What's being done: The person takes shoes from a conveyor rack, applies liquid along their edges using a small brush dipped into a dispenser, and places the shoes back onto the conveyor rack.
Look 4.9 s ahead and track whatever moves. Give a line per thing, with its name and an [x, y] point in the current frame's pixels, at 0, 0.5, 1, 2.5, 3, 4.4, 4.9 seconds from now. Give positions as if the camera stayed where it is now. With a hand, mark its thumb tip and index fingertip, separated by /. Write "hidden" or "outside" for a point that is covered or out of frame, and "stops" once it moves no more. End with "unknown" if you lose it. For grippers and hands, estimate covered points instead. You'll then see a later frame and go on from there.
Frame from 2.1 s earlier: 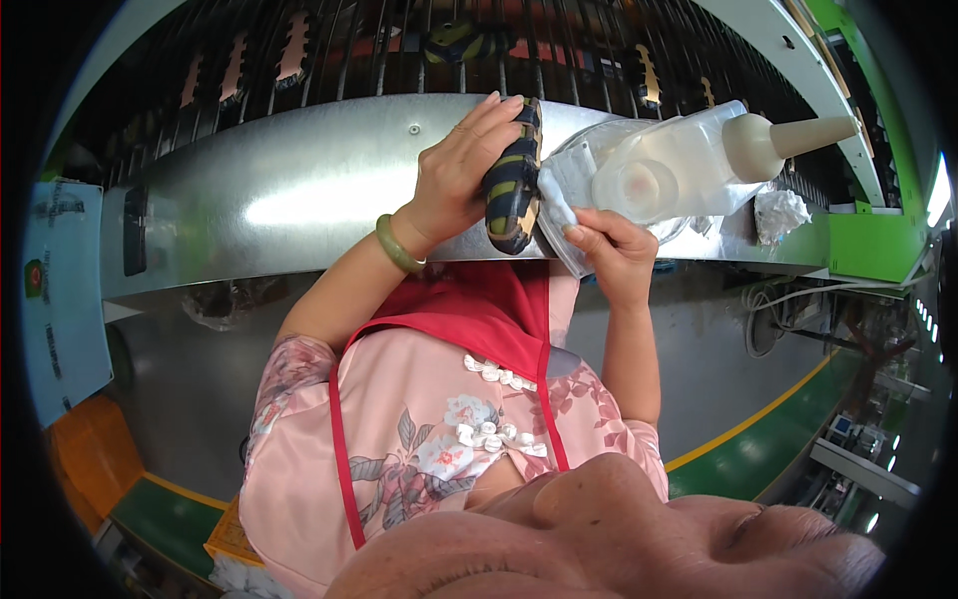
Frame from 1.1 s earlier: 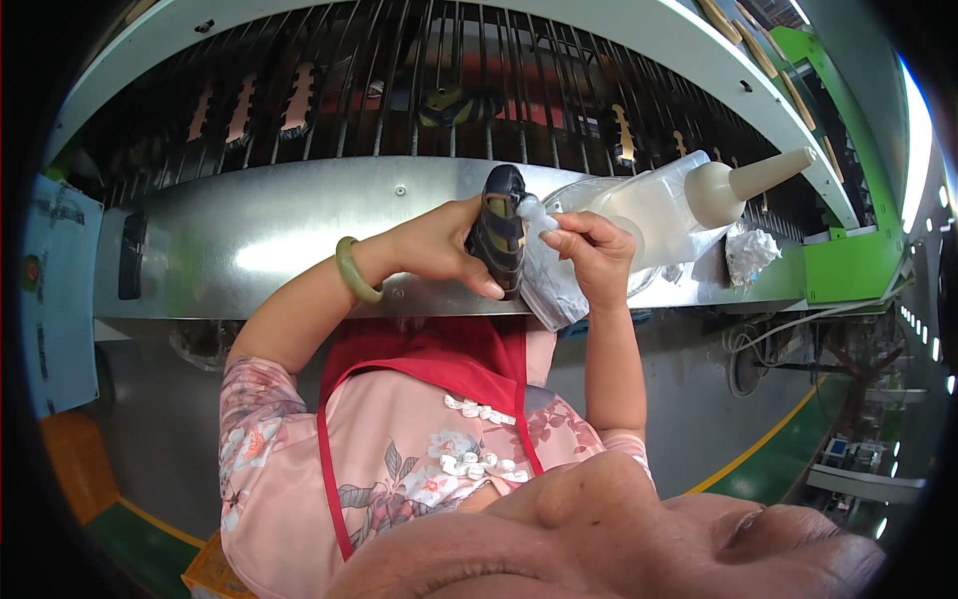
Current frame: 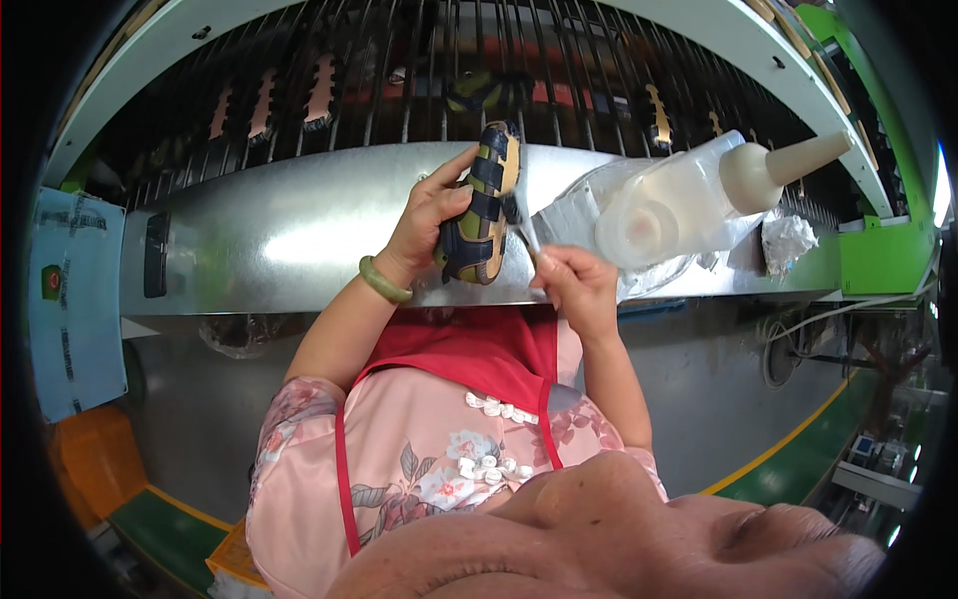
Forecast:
small white brush with black bristles: [525, 225] [551, 183] [527, 226] [509, 267] [523, 254] [503, 253] [536, 215]
navy and green sandal with tan sole: [484, 204] [488, 225] [480, 222] [479, 223] [473, 213] [439, 202] [451, 225]
left hand: [467, 193]/[484, 153] [480, 215]/[499, 170] [470, 199]/[492, 171] [469, 182]/[502, 195] [462, 180]/[489, 167] [412, 220]/[453, 169] [461, 208]/[453, 168]
right hand: [541, 258]/[535, 254] [561, 215]/[565, 204] [543, 245]/[548, 233] [532, 268]/[538, 255] [541, 284]/[538, 275] [530, 271]/[531, 260] [552, 252]/[552, 240]

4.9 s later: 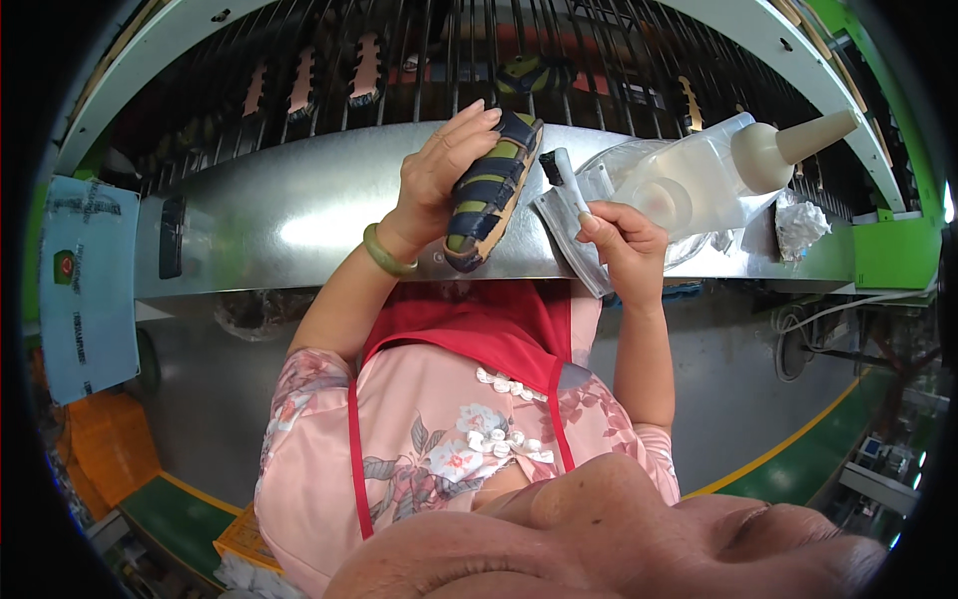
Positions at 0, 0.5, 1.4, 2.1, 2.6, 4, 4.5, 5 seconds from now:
small white brush with black bristles: [572, 186] [554, 211] [539, 211] [531, 212] [560, 197] [644, 258] [663, 233] [660, 230]
navy and green sandal with tan sole: [493, 190] [494, 184] [492, 174] [490, 176] [498, 159] hidden hidden hidden
navy and green sandal with tan sole: hidden hidden hidden hidden hidden hidden [320, 147] [329, 197]
left hand: [501, 176]/[497, 135] [499, 164]/[500, 133] [489, 161]/[495, 126] [486, 169]/[489, 132] [514, 174]/[511, 125] [555, 90]/[549, 60] [322, 167]/[329, 131] [345, 225]/[349, 185]
right hand: [587, 220]/[586, 209] [570, 233]/[570, 221] [558, 235]/[561, 222] [555, 230]/[561, 217] [585, 228]/[589, 217] [646, 282]/[645, 273] [680, 261]/[685, 261] [677, 254]/[685, 260]

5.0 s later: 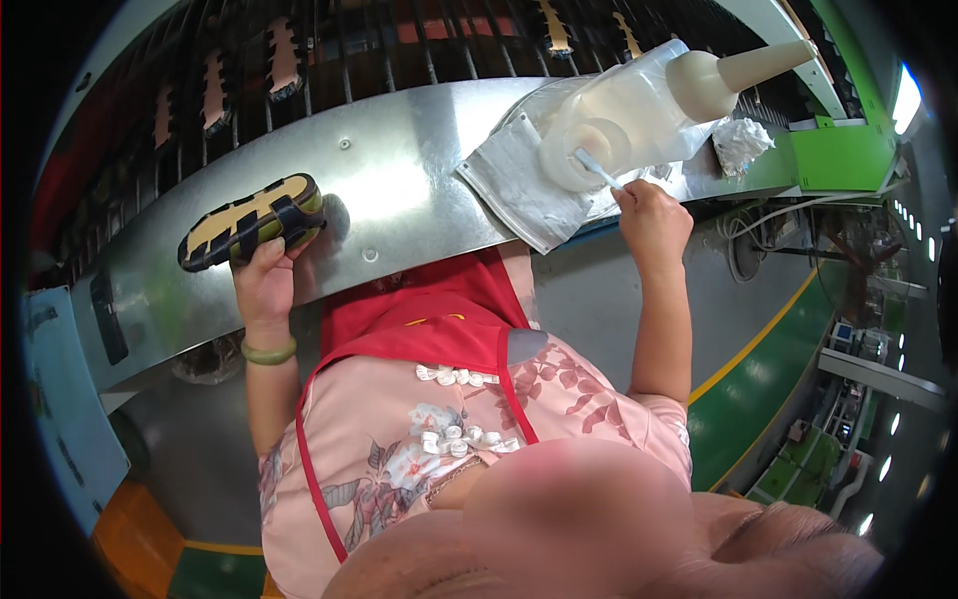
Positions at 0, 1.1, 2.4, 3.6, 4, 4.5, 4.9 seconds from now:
small white brush with black bristles: [600, 171] [587, 158] [472, 176] [493, 162] [473, 165] [451, 178] [451, 164]
navy and green sandal with tan sole: [251, 223] [443, 177] [418, 175] [450, 195] [431, 207] [393, 191] [398, 199]
left hand: [275, 247]/[268, 202] [456, 182]/[433, 130] [424, 168]/[405, 125] [457, 268]/[480, 191] [409, 222]/[442, 159] [369, 175]/[390, 131] [388, 193]/[389, 138]
right hand: [622, 192]/[630, 197] [590, 193]/[583, 190] [494, 206]/[496, 192] [507, 183]/[514, 166] [494, 187]/[498, 174] [475, 210]/[475, 204] [469, 199]/[465, 195]

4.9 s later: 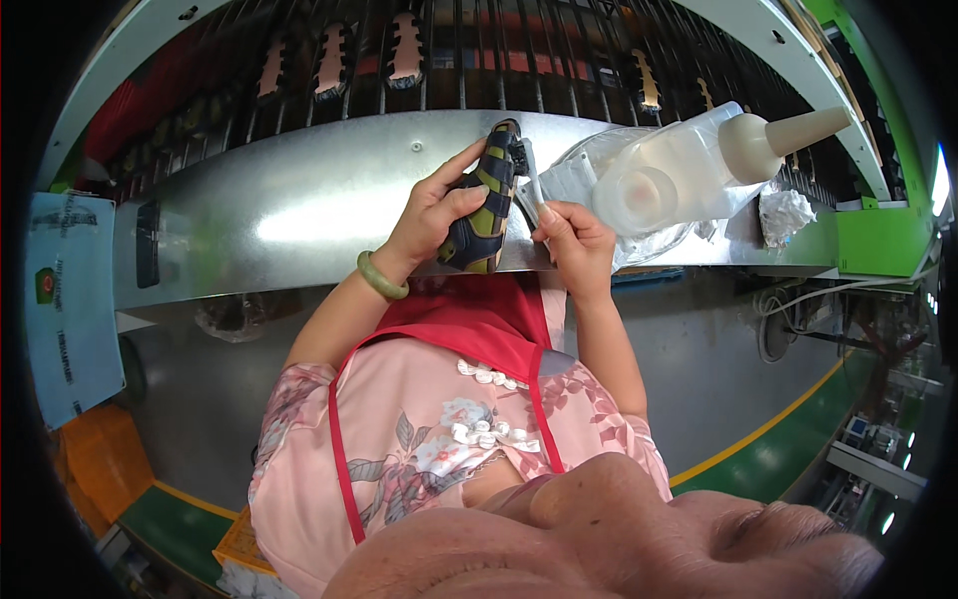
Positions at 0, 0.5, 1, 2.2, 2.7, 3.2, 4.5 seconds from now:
small white brush with black bristles: [534, 180] [533, 185] [515, 223] [587, 198] [542, 152] [522, 197] [500, 203]
navy and green sandal with tan sole: [485, 198] [481, 204] [473, 194] [424, 141] [474, 194] [465, 180] [461, 184]
left hand: [479, 188]/[486, 145] [476, 182]/[489, 151] [465, 161]/[488, 150] [426, 174]/[457, 118] [482, 183]/[483, 139] [472, 168]/[471, 125] [465, 185]/[466, 140]
right hand: [544, 212]/[540, 209] [545, 213]/[550, 203] [530, 246]/[536, 235] [582, 220]/[585, 209] [555, 186]/[554, 182] [542, 215]/[545, 207] [524, 217]/[527, 203]

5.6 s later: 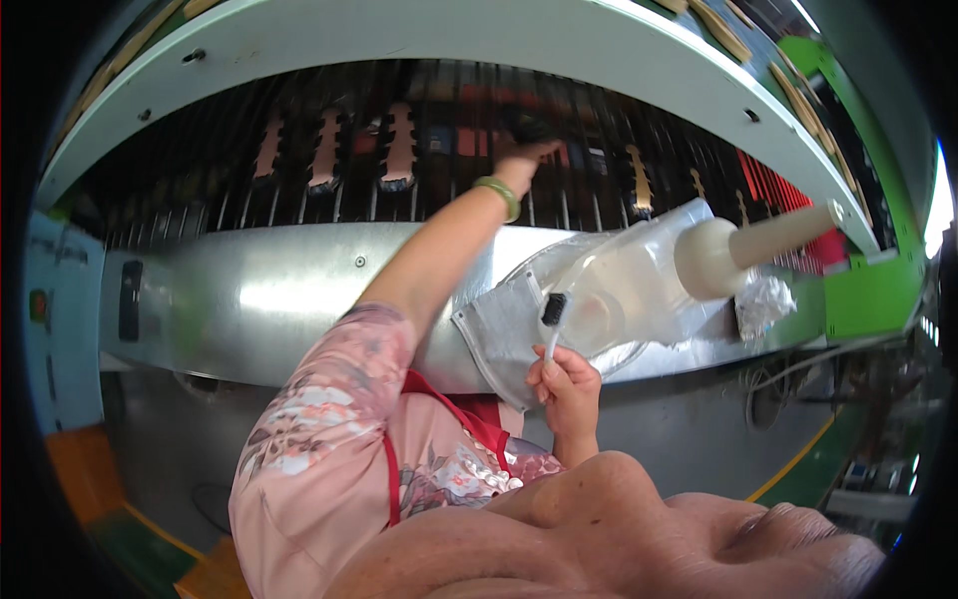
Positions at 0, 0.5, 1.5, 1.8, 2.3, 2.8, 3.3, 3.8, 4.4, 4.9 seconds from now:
small white brush with black bristles: [552, 329] [580, 341] [530, 340] [517, 335] [489, 352] [511, 334] [502, 335] [469, 336] [605, 347] [579, 347]
navy and green sandal with pink sole: [398, 145] [398, 145] [392, 166] [355, 220] [336, 247] [437, 131] [449, 151] stops
navy and green sandal with tan sole: hidden hidden hidden hidden hidden hidden hidden hidden [177, 229] [243, 282]
left hand: [555, 146]/[536, 132] [504, 173]/[501, 136] [384, 204]/[380, 133] [354, 284]/[331, 181] [343, 304]/[316, 203] [464, 184]/[431, 152] [320, 154]/[317, 127] [232, 178]/[223, 156] [185, 239]/[190, 211] [284, 302]/[258, 252]
right hand: [545, 365]/[536, 349] [570, 374]/[566, 356] [529, 372]/[530, 360] [505, 379]/[508, 360] [481, 397]/[483, 378] [498, 378]/[498, 363] [495, 375]/[496, 360] [464, 378]/[466, 363] [605, 383]/[614, 377] [595, 375]/[605, 375]

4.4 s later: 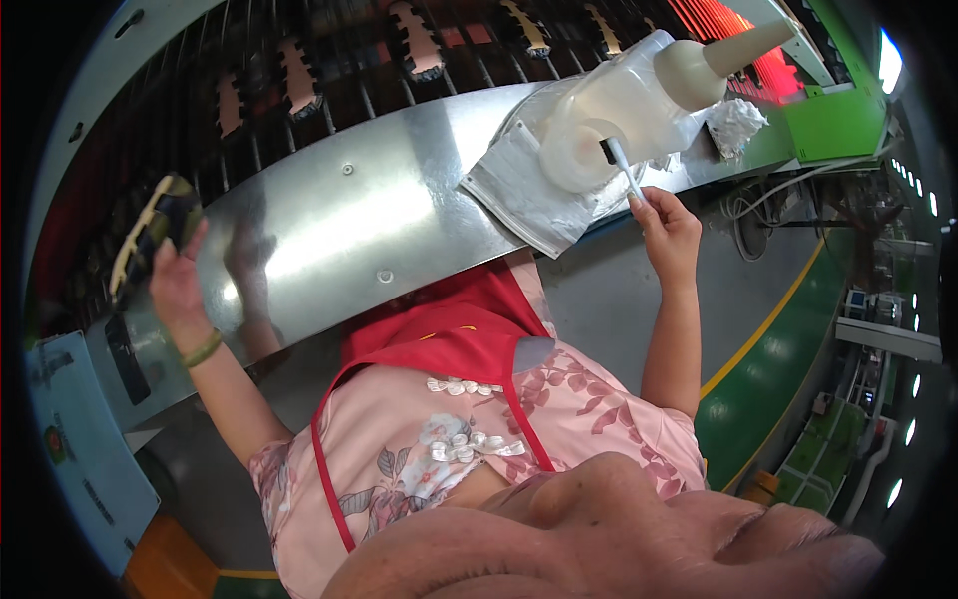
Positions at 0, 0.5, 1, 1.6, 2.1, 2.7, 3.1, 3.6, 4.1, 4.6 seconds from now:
small white brush with black bristles: [624, 169] [599, 176] [618, 164] [592, 168] [506, 195] [498, 168] [493, 208] [504, 208] [503, 192] [486, 194]
navy and green sandal with tan sole: [154, 240] [257, 233] [343, 203] [440, 204] [464, 205] [450, 211] [440, 190] [457, 203] [460, 217] [443, 234]
left hand: [167, 243]/[160, 214] [309, 232]/[263, 194] [400, 204]/[336, 157] [467, 212]/[434, 159] [472, 202]/[452, 162] [458, 208]/[438, 165] [439, 187]/[429, 148] [465, 220]/[455, 165] [468, 290]/[495, 215] [420, 237]/[461, 198]
right hand: [636, 200]/[640, 194] [623, 197]/[630, 196] [636, 185]/[620, 195] [603, 196]/[592, 193] [531, 231]/[524, 220] [523, 202]/[525, 188] [521, 234]/[521, 217] [524, 231]/[527, 211] [522, 212]/[526, 195] [511, 213]/[514, 197]

